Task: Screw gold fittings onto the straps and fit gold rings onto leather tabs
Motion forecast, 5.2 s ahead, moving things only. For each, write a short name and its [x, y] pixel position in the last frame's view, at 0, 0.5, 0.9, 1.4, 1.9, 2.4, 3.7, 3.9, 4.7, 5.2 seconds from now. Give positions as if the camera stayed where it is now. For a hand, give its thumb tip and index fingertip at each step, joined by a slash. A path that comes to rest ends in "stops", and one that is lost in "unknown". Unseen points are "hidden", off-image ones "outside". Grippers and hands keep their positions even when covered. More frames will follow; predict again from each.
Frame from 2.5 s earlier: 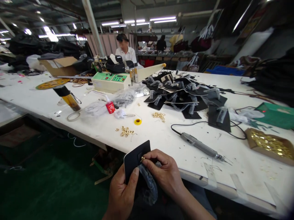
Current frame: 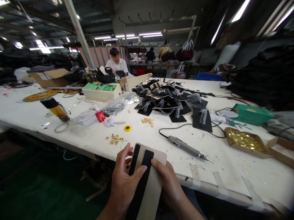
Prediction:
black and beige leather panel with straps: [145, 185] [149, 188] [151, 185] [151, 187] [150, 185] [149, 188] [151, 177] [153, 177] [152, 179] [149, 187]
left hand: [141, 164]/[131, 146] [147, 162]/[148, 153] [152, 158]/[153, 156] [154, 158]/[153, 157] [154, 159]/[155, 158] [153, 160]/[155, 160] [153, 165]/[153, 159] [153, 165]/[153, 158] [154, 165]/[153, 158] [154, 162]/[155, 157]
right hand: [152, 158]/[145, 158] [152, 157]/[146, 158] [155, 155]/[150, 156] [155, 156]/[155, 158] [158, 158]/[158, 160] [159, 160]/[159, 161] [231, 171]/[229, 171] [273, 187]/[271, 186] [268, 204]/[267, 204] [265, 200]/[264, 201]

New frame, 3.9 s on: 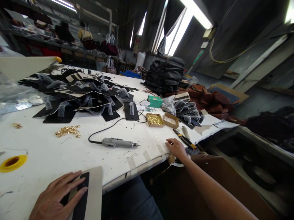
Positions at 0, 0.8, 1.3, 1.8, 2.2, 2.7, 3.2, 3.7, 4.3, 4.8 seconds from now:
black and beige leather panel with straps: [86, 205] [83, 211] outside outside outside outside outside outside outside outside
grey electric screwdriver: [119, 143] [119, 143] [119, 143] [119, 143] [119, 143] [119, 143] [119, 143] [119, 143] [117, 142] [92, 139]
gold screw cap: hidden hidden hidden hidden hidden hidden [78, 174] [79, 178] [79, 182] [79, 181]
right hand: [166, 142]/[166, 141] [166, 153]/[166, 153] [165, 152]/[165, 152] [147, 153]/[148, 152] [80, 180]/[80, 185] [82, 179]/[81, 183] [81, 180]/[83, 180] [82, 179]/[82, 181] [118, 146]/[119, 139] [88, 145]/[85, 146]

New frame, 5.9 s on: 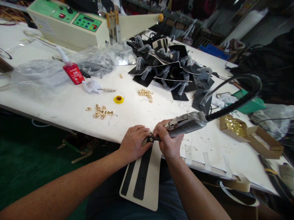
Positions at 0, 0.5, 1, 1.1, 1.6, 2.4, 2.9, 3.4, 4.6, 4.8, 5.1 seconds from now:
black and beige leather panel with straps: [142, 173] [142, 173] [143, 173] [143, 173] [144, 173] [145, 173] [144, 172] [144, 172] [147, 165] [148, 164] [149, 162]
grey electric screwdriver: [181, 126] [177, 127] [181, 126] [180, 126] [181, 126] [168, 127] [185, 142] [194, 130] [168, 125] stops
left hand: [151, 143]/[152, 135] [151, 142]/[151, 137] [151, 142]/[152, 137] [151, 142]/[152, 137] [151, 142]/[152, 136] [150, 140]/[152, 136] [152, 142]/[153, 137] [152, 142]/[153, 136] [149, 144]/[144, 127] [150, 148]/[149, 147] [151, 151]/[151, 153]
right hand: [157, 125]/[160, 131] [154, 128]/[156, 134] [157, 126]/[159, 132] [156, 126]/[158, 132] [158, 125]/[160, 133] [149, 129]/[155, 133] [157, 134]/[161, 138] [172, 125]/[174, 134] [156, 145]/[160, 146] [157, 148]/[160, 152] [165, 139]/[161, 137]

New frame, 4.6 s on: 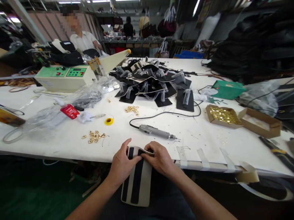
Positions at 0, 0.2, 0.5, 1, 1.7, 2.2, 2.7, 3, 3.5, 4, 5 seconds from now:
black and beige leather panel with straps: [137, 176] [137, 174] [138, 172] [139, 183] [142, 210] [142, 213] [145, 208] [145, 207] [147, 206] [145, 205] [144, 192]
gold ring fitting: hidden [142, 149] [142, 149] [143, 153] [145, 195] [145, 198] [146, 193] [146, 194] [146, 194] [144, 197] [144, 184]
left hand: [138, 155]/[131, 140] [138, 159]/[137, 157] [139, 161]/[139, 163] [131, 185]/[139, 187] [138, 210]/[144, 210] [139, 211]/[144, 212] [134, 206]/[145, 208] [137, 203]/[145, 207] [141, 204]/[146, 207] [139, 206]/[144, 209] [139, 188]/[146, 189]
right hand: [143, 154]/[146, 154] [143, 157]/[147, 160] [147, 146]/[145, 145] [145, 153]/[143, 154] [145, 195]/[146, 197] [144, 198]/[146, 201] [144, 200]/[151, 187] [145, 196]/[148, 196] [153, 219]/[146, 197] [156, 204]/[145, 200] [151, 188]/[140, 186]

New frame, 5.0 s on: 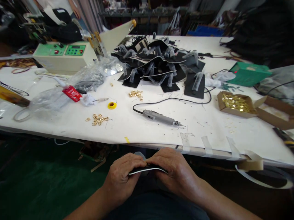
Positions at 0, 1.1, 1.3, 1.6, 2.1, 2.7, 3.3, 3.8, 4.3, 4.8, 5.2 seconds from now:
black and beige leather panel with straps: [146, 170] [134, 158] [134, 159] [134, 159] [135, 159] [136, 158] [137, 161] stops
grey electric screwdriver: [160, 119] [160, 119] [160, 119] [160, 119] [160, 119] [158, 116] [151, 104] [149, 108] [147, 110] [148, 113] [149, 111]
left hand: [142, 167]/[148, 168] [139, 135]/[140, 132] [138, 136]/[139, 133] [137, 134]/[137, 122] [139, 133]/[141, 130] stops
right hand: [154, 168]/[143, 165] [143, 131]/[144, 134] [143, 132]/[144, 134] [143, 132]/[144, 134] [142, 132]/[144, 133] [158, 119]/[157, 115] [133, 110]/[140, 116] [131, 114]/[137, 119] [130, 117]/[135, 121] [131, 119]/[136, 122] [132, 117]/[138, 122]

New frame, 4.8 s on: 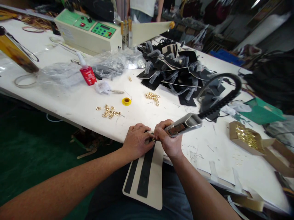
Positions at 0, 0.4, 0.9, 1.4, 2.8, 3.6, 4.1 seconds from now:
black and beige leather panel with straps: [145, 172] [145, 172] [147, 169] [157, 172] [113, 164] [120, 186] [149, 205]
grey electric screwdriver: [179, 127] [181, 126] [179, 107] [181, 127] stops
gold ring fitting: hidden hidden hidden hidden [115, 113] [126, 119] [161, 178]
left hand: [153, 141]/[153, 138] [153, 142]/[153, 138] [154, 143]/[155, 135] [153, 147]/[149, 140] [109, 170]/[113, 167] [109, 192]/[120, 183] [137, 206]/[148, 196]
right hand: [155, 127]/[159, 132] [158, 125]/[161, 132] [173, 113]/[174, 114] [191, 140]/[192, 133] [119, 113]/[116, 113] [128, 120]/[129, 120] [161, 182]/[157, 177]

